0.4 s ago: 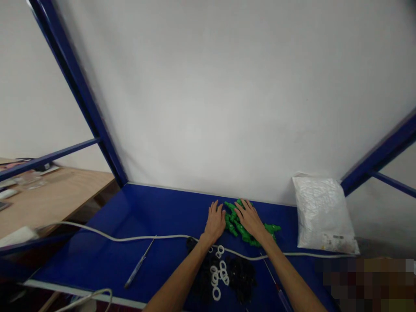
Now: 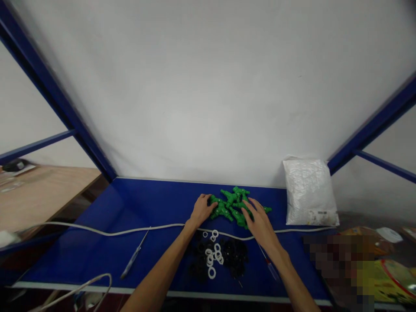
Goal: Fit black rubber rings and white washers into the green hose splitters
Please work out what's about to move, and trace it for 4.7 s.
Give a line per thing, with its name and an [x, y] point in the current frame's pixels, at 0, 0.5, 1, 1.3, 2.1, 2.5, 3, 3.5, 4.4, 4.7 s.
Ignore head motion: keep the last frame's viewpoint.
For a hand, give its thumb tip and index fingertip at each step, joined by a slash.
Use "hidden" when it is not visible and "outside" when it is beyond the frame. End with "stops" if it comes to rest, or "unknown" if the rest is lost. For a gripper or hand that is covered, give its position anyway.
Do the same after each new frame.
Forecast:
green hose splitter: [213, 200] [209, 195] [213, 224] [215, 231] [200, 234] [206, 242] [206, 240] [205, 241] [212, 239] [212, 239]
small black valve knob: hidden hidden hidden hidden hidden hidden [237, 254] [227, 245] [225, 242] [225, 237]
left hand: [216, 204]/[213, 196] [212, 199]/[205, 190] [217, 232]/[212, 219] [216, 233]/[214, 223] [201, 223]/[201, 224] [208, 232]/[209, 232] [209, 234]/[210, 230] [207, 233]/[212, 232] [210, 239]/[212, 226] [215, 243]/[215, 229]
right hand: [244, 210]/[242, 202] [241, 238]/[237, 230] [231, 237]/[232, 221] [229, 238]/[223, 233] [243, 282]/[241, 277] [234, 267]/[230, 260] [240, 260]/[237, 252] [233, 245]/[227, 239] [223, 245]/[223, 240] [223, 242]/[224, 236]

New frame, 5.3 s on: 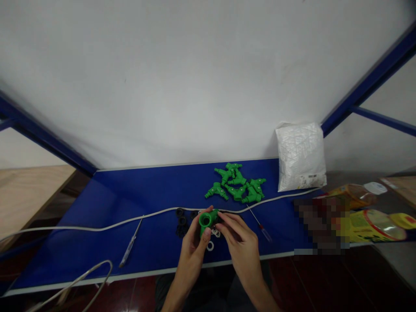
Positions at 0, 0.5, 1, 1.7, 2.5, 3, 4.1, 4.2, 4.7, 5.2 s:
green hose splitter: [207, 220] [206, 219] [204, 223] [202, 226] [200, 228] [203, 223] [198, 222] [197, 222] [198, 223] [201, 225]
small black valve knob: [219, 218] [218, 219] [214, 225] hidden hidden [217, 227] [207, 224] stops
small metal screw: hidden hidden hidden hidden hidden hidden hidden hidden [235, 237] [210, 226]
left hand: [210, 227]/[209, 210] [206, 226]/[208, 211] [199, 219]/[205, 214] [214, 226]/[211, 217] [214, 228]/[209, 216] [210, 222]/[208, 214] [204, 221]/[202, 214] [203, 221]/[201, 214] [204, 222]/[202, 214] [201, 221]/[204, 214]
right hand: [219, 224]/[216, 215] [221, 226]/[215, 219] [217, 228]/[213, 221] [219, 231]/[213, 225] [216, 233]/[213, 231] [224, 233]/[221, 223] [244, 243]/[237, 245] [244, 244]/[238, 246] [236, 241]/[233, 239] [212, 230]/[210, 229]

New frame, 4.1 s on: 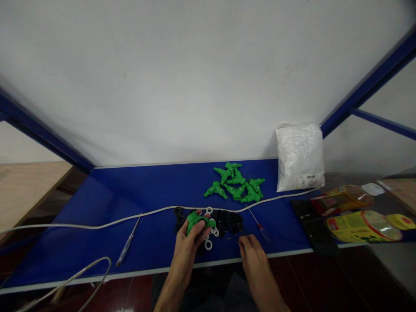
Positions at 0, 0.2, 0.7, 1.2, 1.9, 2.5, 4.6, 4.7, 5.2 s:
green hose splitter: [197, 221] [196, 221] [197, 221] [200, 223] [199, 224] [202, 230] [197, 187] stops
small black valve knob: [206, 223] [205, 222] [206, 223] [206, 224] [208, 227] [210, 237] [202, 189] stops
small metal screw: hidden hidden [233, 236] [210, 225] [210, 227] hidden [203, 190] stops
red-handled screwdriver: [259, 226] [259, 226] [259, 226] [259, 226] [259, 226] [259, 226] hidden [225, 207] [218, 204]
left hand: [203, 219]/[201, 213] [202, 220]/[200, 213] [203, 221]/[200, 213] [200, 220]/[203, 213] [206, 223]/[205, 213] [205, 240]/[201, 220] [193, 180]/[199, 176] [193, 180]/[200, 176] [191, 184]/[198, 179]
right hand: [243, 242]/[235, 244] [243, 243]/[237, 245] [234, 240]/[232, 238] [211, 228]/[209, 228] [211, 229]/[211, 227] [215, 235]/[211, 225] unknown

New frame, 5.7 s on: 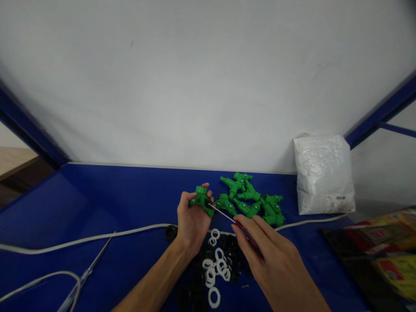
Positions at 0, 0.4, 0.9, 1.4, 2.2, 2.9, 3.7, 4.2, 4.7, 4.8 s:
green hose splitter: [202, 199] [204, 200] [204, 202] [204, 202] [205, 202] [208, 196] [215, 199] stops
small black valve knob: [207, 204] [211, 205] [212, 204] [212, 205] [213, 206] [218, 201] [223, 198] stops
red-handled screwdriver: [239, 225] [238, 218] [234, 211] [235, 209] [236, 211] [240, 206] [246, 207] stops
left hand: [197, 193]/[206, 186] [200, 194]/[205, 189] [201, 194]/[207, 189] [201, 194]/[208, 191] [203, 195]/[209, 191] [199, 193]/[214, 190] [215, 190]/[219, 192] [215, 191]/[223, 194] [217, 193]/[219, 192] [218, 194]/[220, 192]
right hand: [258, 238]/[234, 227] [255, 234]/[233, 216] [251, 215]/[232, 211] [247, 209]/[234, 211] [245, 214]/[235, 218] [253, 214]/[240, 216] [258, 211]/[245, 213] [261, 212]/[245, 212] [272, 218]/[246, 211] [270, 217]/[246, 211]

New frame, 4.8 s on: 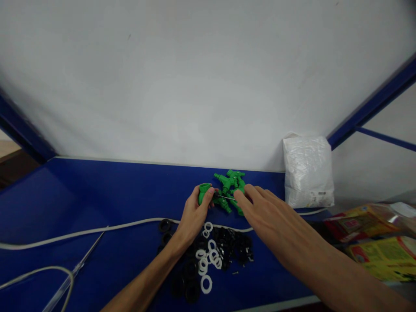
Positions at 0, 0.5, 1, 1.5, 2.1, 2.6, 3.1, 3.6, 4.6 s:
left hand: [212, 188]/[214, 187] [213, 189]/[215, 188] [212, 189]/[215, 190] [211, 189]/[212, 190] [213, 191]/[213, 190] [211, 189]/[212, 194] stops
right hand: [260, 207]/[238, 203] [240, 202]/[241, 206] [252, 204]/[237, 201] [253, 206]/[233, 201] [234, 202]/[233, 212] [246, 208]/[230, 203] [234, 203]/[232, 212] [232, 210]/[234, 213] [232, 205]/[233, 219]

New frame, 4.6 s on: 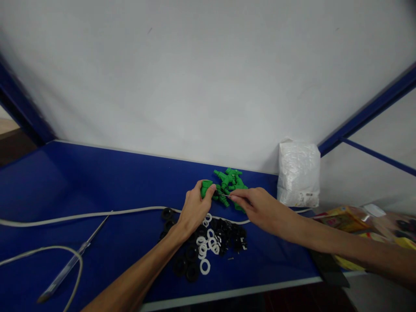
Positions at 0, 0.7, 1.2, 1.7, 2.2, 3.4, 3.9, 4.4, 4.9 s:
red-handled screwdriver: [236, 198] [239, 202] [238, 202] [236, 199] [234, 200] [236, 200] [243, 199] [253, 240] [259, 244]
right hand: [232, 197]/[232, 209] [242, 204]/[233, 203] [246, 207]/[230, 199] [245, 206]/[230, 203] [232, 198]/[227, 206] [250, 204]/[230, 199] [245, 202]/[241, 205] [248, 244]/[246, 238] [250, 243]/[248, 241]

